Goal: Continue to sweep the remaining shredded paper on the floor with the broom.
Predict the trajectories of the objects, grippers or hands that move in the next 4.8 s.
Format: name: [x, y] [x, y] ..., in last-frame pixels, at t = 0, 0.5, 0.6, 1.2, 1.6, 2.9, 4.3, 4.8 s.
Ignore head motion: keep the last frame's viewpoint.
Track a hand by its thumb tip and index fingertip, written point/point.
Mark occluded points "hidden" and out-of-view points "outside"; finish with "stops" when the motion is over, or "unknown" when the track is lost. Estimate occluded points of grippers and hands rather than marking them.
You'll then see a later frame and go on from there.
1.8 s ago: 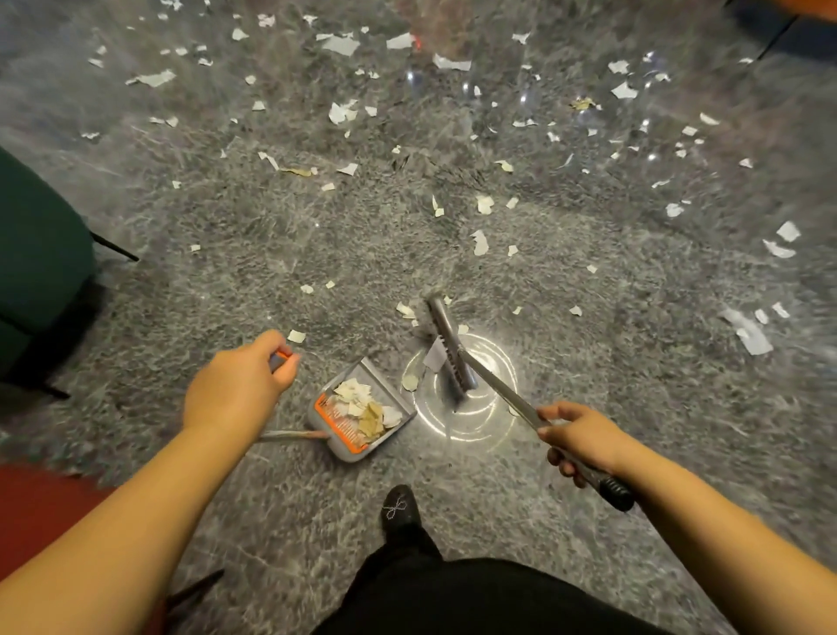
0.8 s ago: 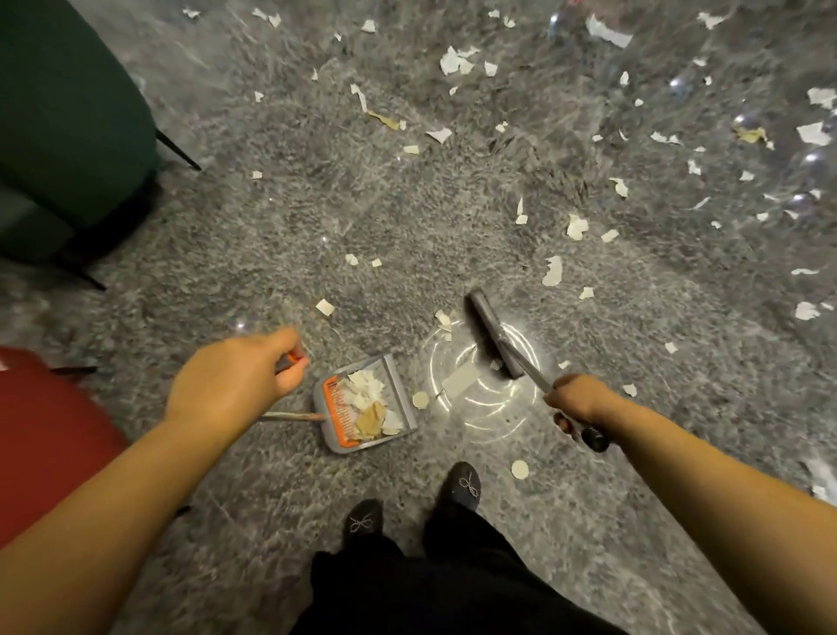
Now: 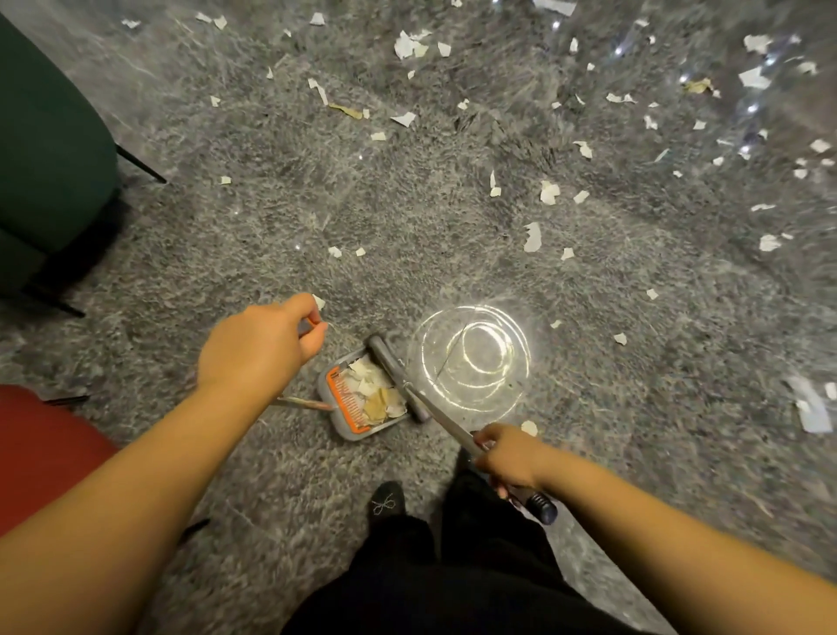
gray long-handled broom: [425, 403] [428, 438] [449, 442] [632, 503] [681, 531] [836, 498] outside outside
gray dustpan with orange comb: [366, 395] [359, 438] [370, 446] [540, 488] [575, 489] outside outside outside
pile of white and yellow paper scraps: [371, 393] [363, 435] [373, 444] [544, 487] [579, 489] outside outside outside
left hand: [322, 322]/[307, 323] [305, 341]/[292, 343] [317, 348]/[303, 350] [522, 397]/[515, 394] [578, 399]/[570, 399] outside outside outside
right hand: [481, 462]/[475, 448] [485, 520]/[483, 492] [505, 533]/[503, 501] [673, 607]/[669, 586] [707, 622]/[709, 619] outside outside outside

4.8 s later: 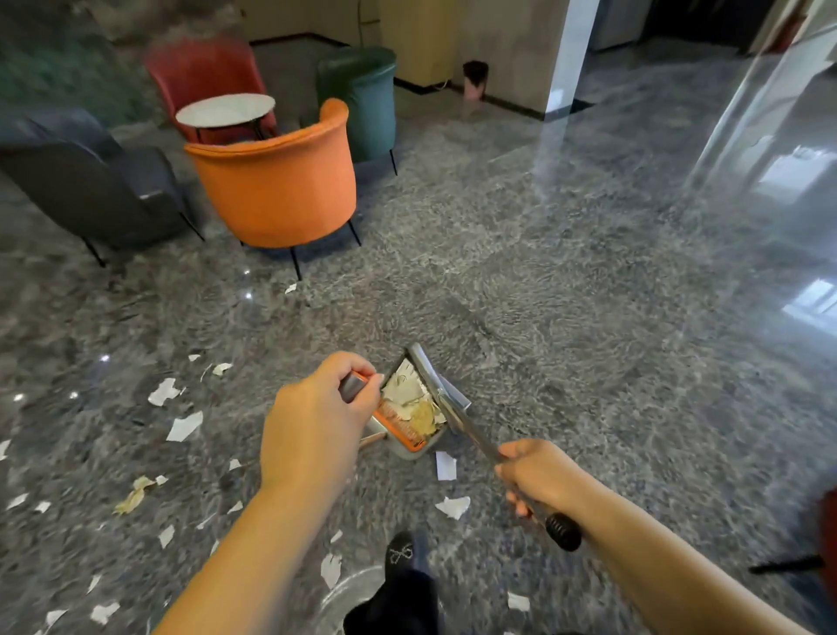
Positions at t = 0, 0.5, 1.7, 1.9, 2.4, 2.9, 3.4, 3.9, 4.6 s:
gray long-handled broom: [455, 412] [441, 271] [495, 106] [505, 96] [526, 67] [517, 46] [522, 32] [519, 25] [514, 11]
gray dustpan with orange comb: [413, 407] [408, 225] [482, 74] [494, 63] [515, 38] [507, 20] [513, 12] [511, 6] outside
pile of white and yellow paper scraps: [413, 401] [408, 221] [483, 73] [494, 62] [516, 37] [508, 19] [514, 11] [512, 5] outside
left hand: [377, 377]/[372, 383] [391, 204]/[389, 205] [472, 64]/[471, 63] [485, 53]/[483, 51] [504, 30]/[503, 30] [499, 13]/[497, 12] [505, 6]/[503, 5] [504, 2]/[502, 0] outside
right hand: [500, 471]/[495, 454] [463, 301]/[460, 303] [513, 117]/[507, 123] [521, 105]/[516, 110] [540, 68]/[538, 77] [529, 47]/[528, 53] [531, 33]/[529, 37] [528, 26]/[526, 31] [523, 12]/[521, 16]

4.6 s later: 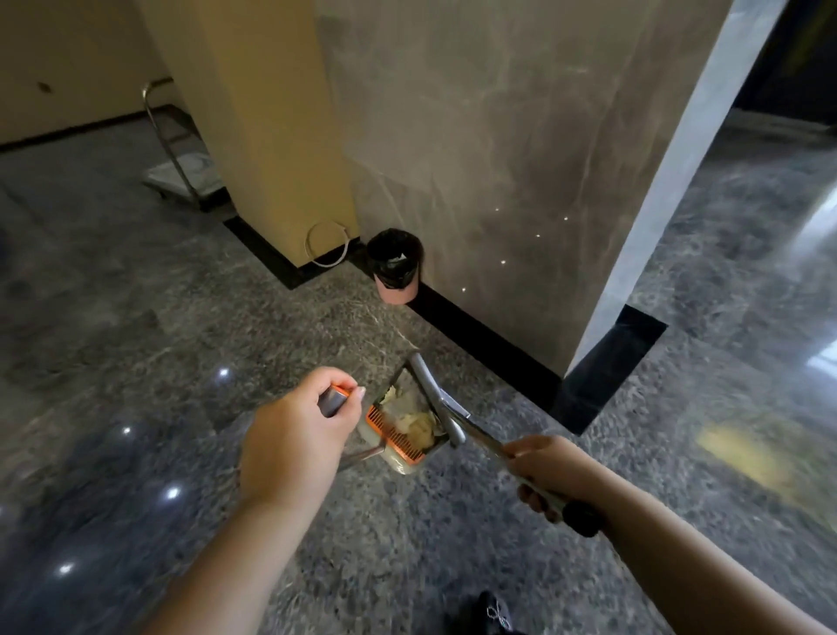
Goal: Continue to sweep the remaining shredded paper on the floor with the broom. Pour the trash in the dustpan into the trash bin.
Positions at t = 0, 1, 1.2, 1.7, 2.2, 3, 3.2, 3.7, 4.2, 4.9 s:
gray long-handled broom: [460, 423] [401, 163] [408, 143] [436, 130] [447, 131] [457, 136] [458, 135] [457, 142] [457, 142] [457, 150]
gray dustpan with orange comb: [407, 422] [371, 128] [382, 112] [418, 102] [428, 105] [441, 109] stops
pile of white and yellow paper scraps: [412, 418] [372, 177] [377, 159] [404, 158] [411, 158] [423, 163] stops
left hand: [359, 391]/[346, 392] [342, 112]/[339, 107] [362, 97]/[358, 93] [405, 91]/[401, 88] [420, 96]/[415, 93] [444, 111]/[437, 109] [445, 112]/[437, 110] [443, 107]/[434, 108] [441, 117]/[433, 115] [441, 107]/[433, 109]
right hand: [517, 467]/[503, 464] [429, 183]/[427, 184] [433, 164]/[431, 161] [460, 145]/[458, 139] [465, 145]/[462, 143] [470, 146]/[467, 150] [470, 149]/[470, 145] [469, 152]/[463, 155] [469, 156]/[467, 156] [468, 162]/[463, 165]

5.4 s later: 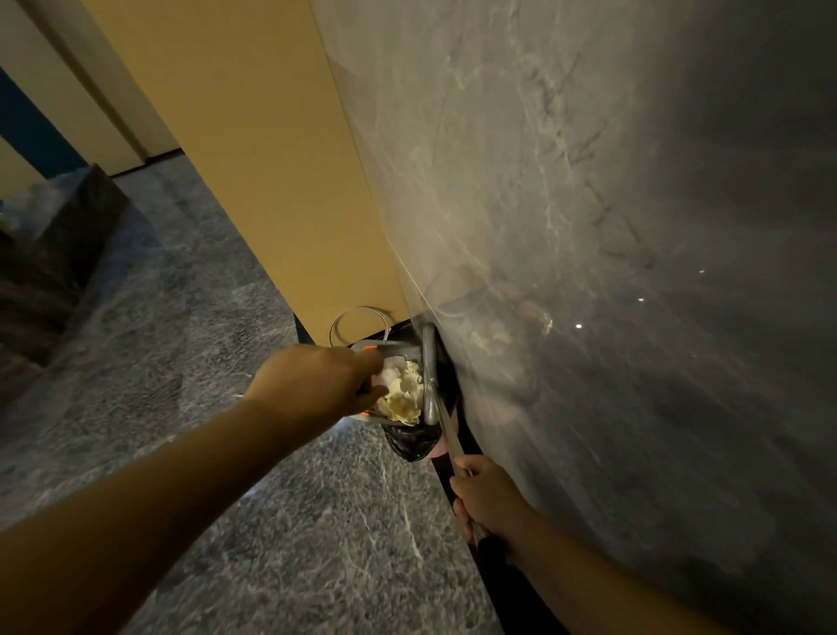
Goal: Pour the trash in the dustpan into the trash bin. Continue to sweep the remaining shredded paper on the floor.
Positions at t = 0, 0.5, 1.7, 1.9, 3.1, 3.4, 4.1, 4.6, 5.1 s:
gray long-handled broom: [445, 419] [446, 415] [449, 413] [451, 413] [393, 403] [308, 429] outside hidden hidden
gray dustpan with orange comb: [391, 384] [388, 378] [400, 378] [394, 377] [290, 422] [229, 473] outside hidden hidden
pile of white and yellow paper scraps: [402, 390] [399, 387] [408, 403] [417, 404] [407, 415] [407, 415] hidden hidden hidden
left hand: [382, 384]/[369, 371] [378, 361]/[363, 349] [393, 355]/[381, 338] [394, 350]/[380, 333] [233, 353]/[210, 344] [127, 425]/[97, 433] unknown
right hand: [453, 479]/[447, 459] [459, 476]/[456, 453] [460, 462]/[451, 454] [458, 457]/[449, 458] [423, 468]/[418, 447] [356, 480]/[353, 452] outside unknown

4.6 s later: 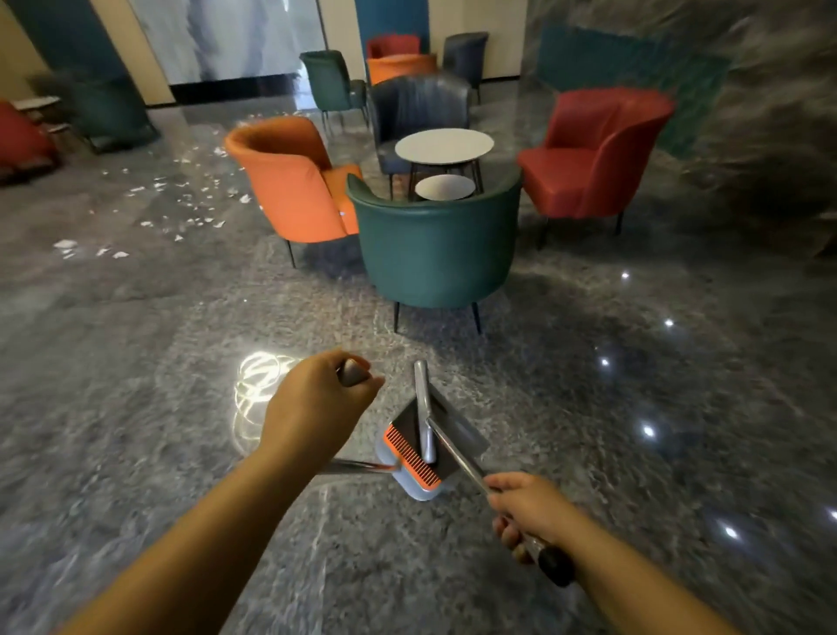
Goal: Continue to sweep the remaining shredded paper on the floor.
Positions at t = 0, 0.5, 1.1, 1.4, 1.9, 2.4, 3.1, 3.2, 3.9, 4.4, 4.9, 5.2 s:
gray long-handled broom: [447, 444] [335, 380] [270, 306] [237, 276] [210, 228] [184, 188] [146, 153] [146, 149] [130, 130] [102, 136] [72, 137] [62, 145]
gray dustpan with orange comb: [429, 444] [311, 365] [247, 274] [210, 247] [186, 201] [163, 161] [125, 134] [127, 131] [115, 116] [82, 118] [55, 123] [37, 136]
left hand: [381, 376]/[368, 371] [264, 324]/[260, 326] [197, 273]/[191, 272] [170, 243]/[164, 240] [147, 192]/[144, 192] [130, 157]/[127, 157] [97, 127]/[94, 125] [99, 123]/[96, 122] [89, 110]/[86, 109] [59, 114]/[56, 112] [28, 120]/[26, 119] [10, 133]/[8, 132]
right hand: [493, 499]/[479, 489] [372, 401]/[363, 396] [299, 316]/[292, 316] [260, 281]/[257, 286] [229, 232]/[229, 236] [201, 188]/[201, 193] [161, 157]/[159, 158] [161, 153]/[159, 153] [144, 131]/[141, 131] [116, 137]/[115, 138] [88, 136]/[85, 137] [78, 143]/[75, 145]

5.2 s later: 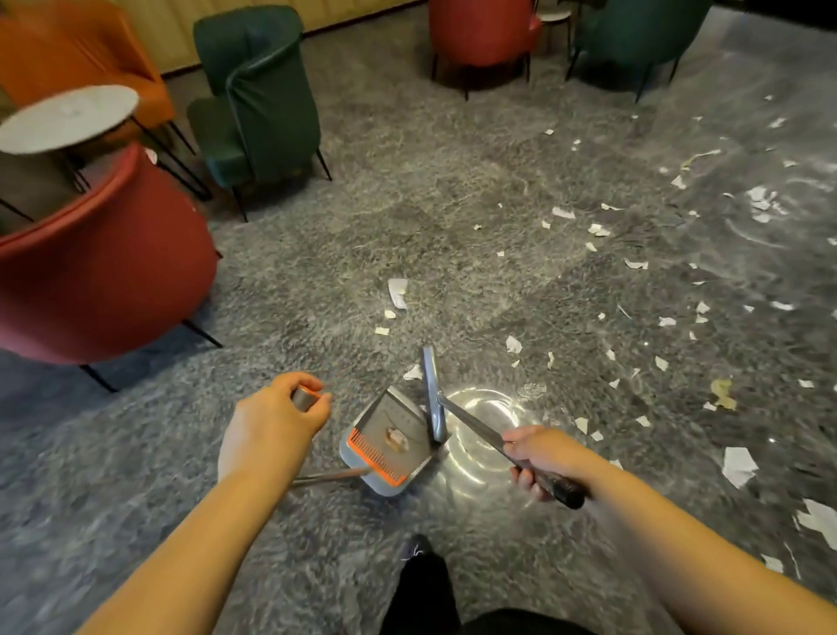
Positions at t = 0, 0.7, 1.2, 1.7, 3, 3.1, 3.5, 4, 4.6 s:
gray long-handled broom: [460, 414] [448, 331] [432, 311] [402, 357] [402, 214] [405, 206] [387, 210] [345, 249] [367, 231]
gray dustpan with orange comb: [391, 441] [360, 366] [364, 331] [356, 343] [329, 233] [330, 225] [316, 216] [300, 220] [331, 199]
left hand: [324, 396]/[318, 391] [322, 324]/[317, 322] [329, 300]/[323, 299] [322, 309]/[317, 311] [297, 203]/[289, 205] [299, 195]/[292, 196] [291, 188]/[284, 188] [282, 178]/[276, 180] [327, 170]/[323, 168]
right hand: [505, 452]/[497, 437] [479, 355]/[477, 351] [467, 325]/[465, 326] [445, 380]/[441, 376] [430, 235]/[426, 232] [429, 225]/[428, 224] [409, 226]/[406, 225] [361, 267]/[362, 269] [385, 261]/[389, 261]

